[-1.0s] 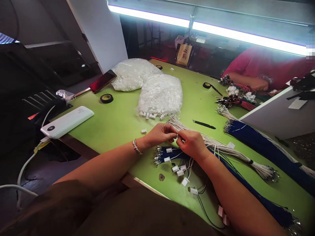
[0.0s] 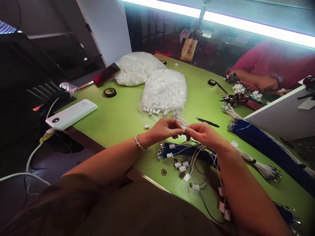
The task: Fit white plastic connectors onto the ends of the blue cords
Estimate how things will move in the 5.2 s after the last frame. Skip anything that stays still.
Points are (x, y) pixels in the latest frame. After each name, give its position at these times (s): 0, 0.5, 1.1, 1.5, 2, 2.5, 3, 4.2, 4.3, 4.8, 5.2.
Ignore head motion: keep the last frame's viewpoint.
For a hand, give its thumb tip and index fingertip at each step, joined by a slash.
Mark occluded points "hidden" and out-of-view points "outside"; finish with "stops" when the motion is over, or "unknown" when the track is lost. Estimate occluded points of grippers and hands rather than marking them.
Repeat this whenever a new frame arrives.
bunch of cords with white connectors: (183, 168) (183, 168) (198, 175) (186, 175) stops
white plastic connector: (147, 127) (147, 127) (147, 127) (147, 127) (167, 121) (178, 128) (177, 131) (176, 130) (177, 129) (179, 129) (181, 130)
left hand: (187, 133)/(181, 133) (182, 125)/(181, 130) (197, 188)/(195, 181) (180, 140)/(178, 142) (171, 124)/(169, 122) (180, 128)/(181, 126) (178, 133)/(177, 131) (180, 133)/(174, 130) (180, 132)/(173, 130) (180, 132)/(173, 129) (181, 134)/(178, 132)
right hand: (185, 129)/(186, 138) (187, 150)/(189, 153) (178, 134)/(176, 134) (176, 135)/(176, 136) (181, 129)/(179, 132) (182, 130)/(180, 134) (181, 133)/(180, 137) (187, 124)/(183, 125) (186, 127)/(183, 129) (184, 132)/(184, 137) (183, 131)/(181, 135)

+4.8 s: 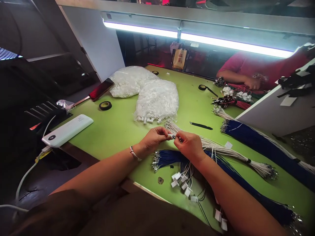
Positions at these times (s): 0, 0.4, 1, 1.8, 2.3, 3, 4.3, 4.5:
white notebook: hidden hidden hidden hidden outside (195, 138) (194, 150) (194, 147)
bunch of cords with white connectors: (182, 181) (182, 181) (182, 181) (182, 181) (191, 186) (182, 181) stops
white plastic connector: (170, 136) (173, 137) (179, 143) hidden hidden hidden hidden hidden
left hand: (173, 138)/(167, 136) (174, 141)/(171, 139) (178, 144)/(179, 146) (219, 202)/(220, 198) (194, 186)/(191, 180) unknown
right hand: (177, 138)/(178, 143) (176, 137)/(175, 141) (186, 140)/(183, 144) (206, 30)/outside outside (198, 165)/(186, 150) (175, 143)/(167, 130) (169, 163)/(162, 152)

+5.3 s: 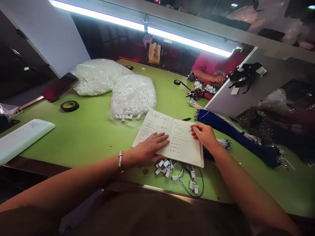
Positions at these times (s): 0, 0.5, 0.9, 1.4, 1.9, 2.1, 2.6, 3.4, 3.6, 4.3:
white notebook: (170, 138) (169, 137) (169, 139) (169, 136) (167, 135) (168, 136) (170, 129) (167, 130) (167, 128) (163, 131)
flat black tool: (187, 119) (183, 117) (186, 107) (185, 112) stops
left hand: (163, 156)/(169, 141) (162, 156)/(169, 144) (159, 157)/(169, 146) (148, 165)/(166, 146) (156, 148)/(169, 141) (159, 146)/(168, 139) (157, 146)/(158, 126) (156, 133)/(153, 110) (155, 127)/(151, 111) (137, 111)/(137, 112)
right hand: (192, 126)/(189, 127) (184, 119)/(182, 118) (188, 110)/(189, 111) (191, 109)/(190, 111) (210, 116)/(206, 119) (213, 118)/(211, 119) (193, 128)/(195, 131) (184, 136)/(183, 127) (169, 138)/(170, 128) (148, 142)/(148, 127)

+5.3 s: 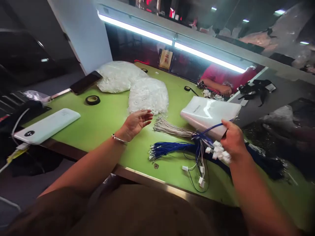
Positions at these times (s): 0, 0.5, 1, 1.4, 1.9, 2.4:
white notebook: (203, 121) (219, 114) (238, 103) (189, 139) (179, 131) (182, 134)
left hand: (150, 114)/(152, 113) (165, 127)/(166, 127) (166, 124)/(165, 125) (167, 125)/(167, 129) unknown

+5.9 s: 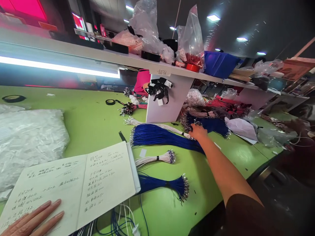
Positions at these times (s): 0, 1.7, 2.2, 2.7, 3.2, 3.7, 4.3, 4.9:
white notebook: hidden hidden hidden hidden (84, 181) (73, 184) (76, 183) (81, 181)
black pen: hidden hidden hidden hidden (96, 132) (90, 132) (133, 165) (129, 161)
right hand: (189, 131)/(190, 125) (205, 130)/(201, 131) (166, 129)/(168, 126) (154, 135)/(159, 137) (138, 125)/(136, 125) (94, 131)/(95, 131) (124, 168)/(127, 160) (115, 168)/(119, 167)

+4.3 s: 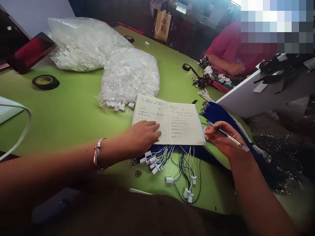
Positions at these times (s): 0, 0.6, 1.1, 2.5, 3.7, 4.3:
white notebook: (168, 121) (168, 122) (168, 121) hidden (163, 125) hidden
black pen: (227, 136) (214, 129) (210, 128) (199, 133) stops
left hand: (158, 139)/(159, 138) (163, 131)/(158, 131) (166, 139)/(171, 120) unknown
right hand: (221, 134)/(214, 128) (200, 128)/(198, 129) (196, 126)/(195, 126) (190, 129)/(190, 132) (187, 130)/(187, 133) (187, 129)/(187, 132)

